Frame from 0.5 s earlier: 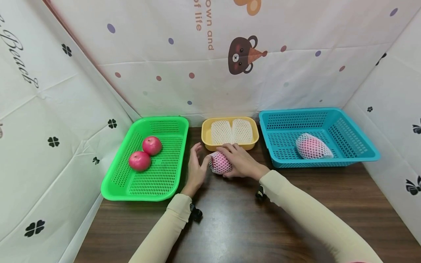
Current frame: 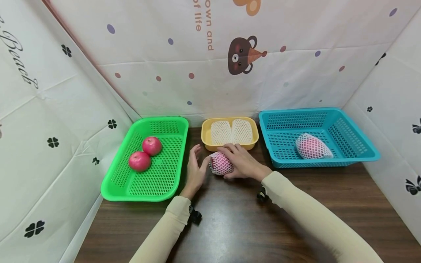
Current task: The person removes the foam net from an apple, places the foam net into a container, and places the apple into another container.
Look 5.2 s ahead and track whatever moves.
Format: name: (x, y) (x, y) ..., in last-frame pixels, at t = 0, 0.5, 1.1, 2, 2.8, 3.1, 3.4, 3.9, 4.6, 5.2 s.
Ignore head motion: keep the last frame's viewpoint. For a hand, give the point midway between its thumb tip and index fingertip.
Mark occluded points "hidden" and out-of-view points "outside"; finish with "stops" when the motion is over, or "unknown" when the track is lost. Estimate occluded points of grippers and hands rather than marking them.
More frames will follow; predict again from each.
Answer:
white foam net: (222, 163) (225, 163) (225, 163) (225, 163) (230, 163) stops
left hand: (205, 151) (204, 154) (206, 160) (215, 163) (223, 162) (224, 161) (225, 161) (224, 161) (223, 163) (221, 163)
right hand: (222, 164) (225, 164) (230, 164) (236, 163) (240, 163) (241, 164) (242, 164) (242, 163) (237, 164) (235, 163)

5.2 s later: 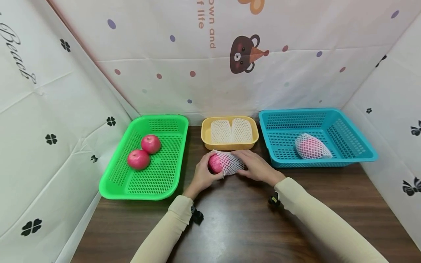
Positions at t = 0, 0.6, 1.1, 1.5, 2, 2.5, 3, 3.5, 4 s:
white foam net: (230, 163) (225, 163) (223, 161) (224, 160) (226, 156) (231, 151) (231, 142) (218, 130) (215, 125)
left hand: (221, 163) (217, 164) (213, 164) (214, 166) stops
right hand: (234, 163) (234, 161) (235, 158) (235, 155) (237, 150) (237, 144) (236, 140) (226, 129) (223, 126)

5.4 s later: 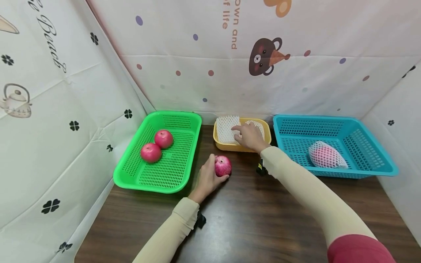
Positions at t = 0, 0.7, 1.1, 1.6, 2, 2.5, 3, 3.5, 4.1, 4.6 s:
mottled red apple: (222, 166) (222, 166) (222, 166) (222, 165) (222, 166) (224, 167) (224, 167) (223, 162) (218, 153) (207, 143)
left hand: (225, 169) (225, 169) (225, 169) (224, 169) (226, 167) (229, 167) (228, 168) (228, 164) (224, 156) (212, 145)
right hand: (235, 132) (223, 136) (222, 135) (222, 137) (223, 136) (225, 136) (228, 137) (230, 135) (231, 134) (227, 136)

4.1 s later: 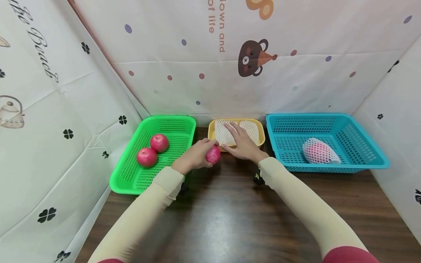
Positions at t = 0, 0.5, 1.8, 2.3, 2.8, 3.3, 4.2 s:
mottled red apple: (212, 154) (200, 145) (174, 136) (171, 137) (171, 139) (175, 141) (179, 146)
left hand: (217, 157) (205, 146) (179, 136) (174, 137) (175, 138) (177, 140) (180, 146)
right hand: (224, 135) (220, 137) (193, 147) (185, 151) (183, 154) stops

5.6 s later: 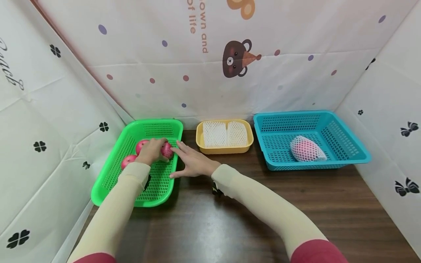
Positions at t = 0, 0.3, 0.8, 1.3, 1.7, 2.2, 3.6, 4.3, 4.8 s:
left hand: (167, 151) (167, 152) (168, 149) (163, 137) (167, 127) (182, 120) (223, 128) (236, 135) (247, 140)

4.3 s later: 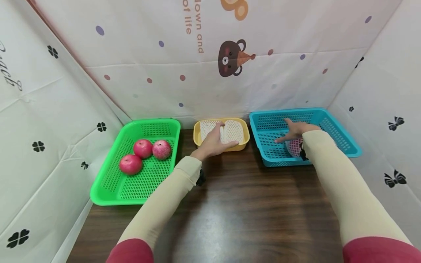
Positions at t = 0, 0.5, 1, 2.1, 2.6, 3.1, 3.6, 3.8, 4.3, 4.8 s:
apple wrapped in foam net: (296, 147) (296, 147) (296, 147) (294, 144) (291, 144) (290, 144) (289, 143) (290, 142) (291, 138) (287, 131)
left hand: (233, 133) (243, 138) (251, 141) (267, 146) stops
right hand: (284, 130) (291, 132) (294, 135) (292, 139) (293, 139) (292, 139) (293, 139) (294, 139) (296, 139) (293, 130)

